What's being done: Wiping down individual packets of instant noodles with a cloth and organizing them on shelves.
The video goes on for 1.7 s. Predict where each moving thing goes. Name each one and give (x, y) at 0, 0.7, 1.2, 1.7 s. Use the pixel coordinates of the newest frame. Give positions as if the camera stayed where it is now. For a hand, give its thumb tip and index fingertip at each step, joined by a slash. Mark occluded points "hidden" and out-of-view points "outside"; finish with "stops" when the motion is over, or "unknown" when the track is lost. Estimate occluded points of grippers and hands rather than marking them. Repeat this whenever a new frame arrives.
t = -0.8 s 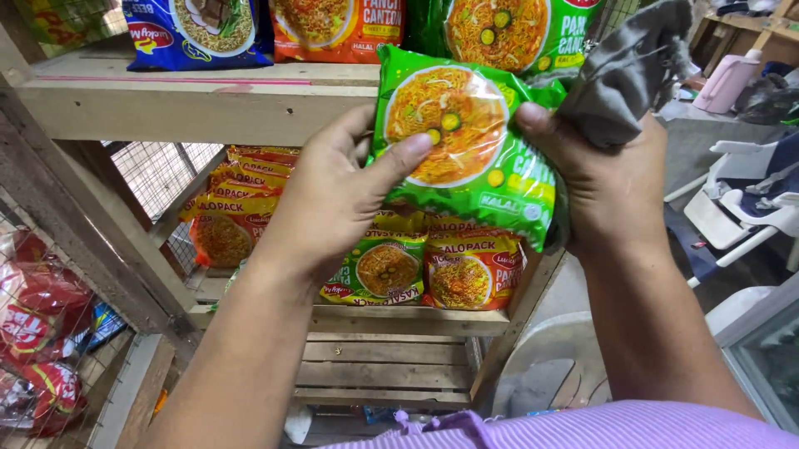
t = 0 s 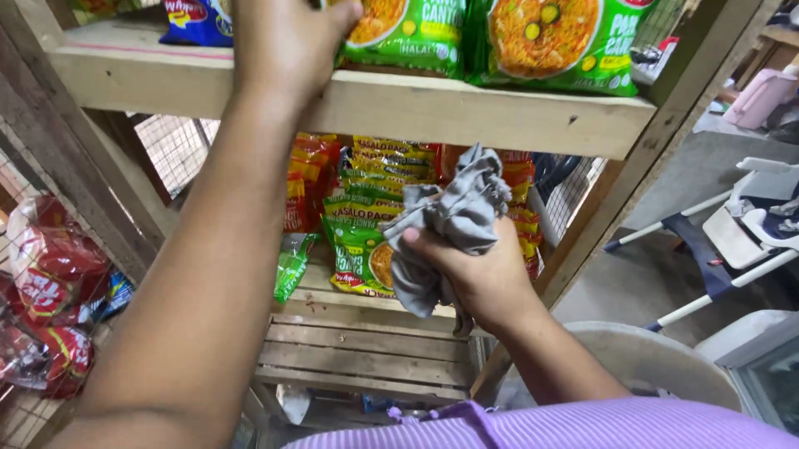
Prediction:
green pancit canton noodle packet: (393, 22) (388, 49) (383, 70) hidden
gray cloth: (447, 224) (418, 261) (432, 262) (429, 275)
right hand: (414, 239)/(420, 229) (387, 278)/(393, 269) (404, 277)/(408, 272) (404, 289)/(409, 283)

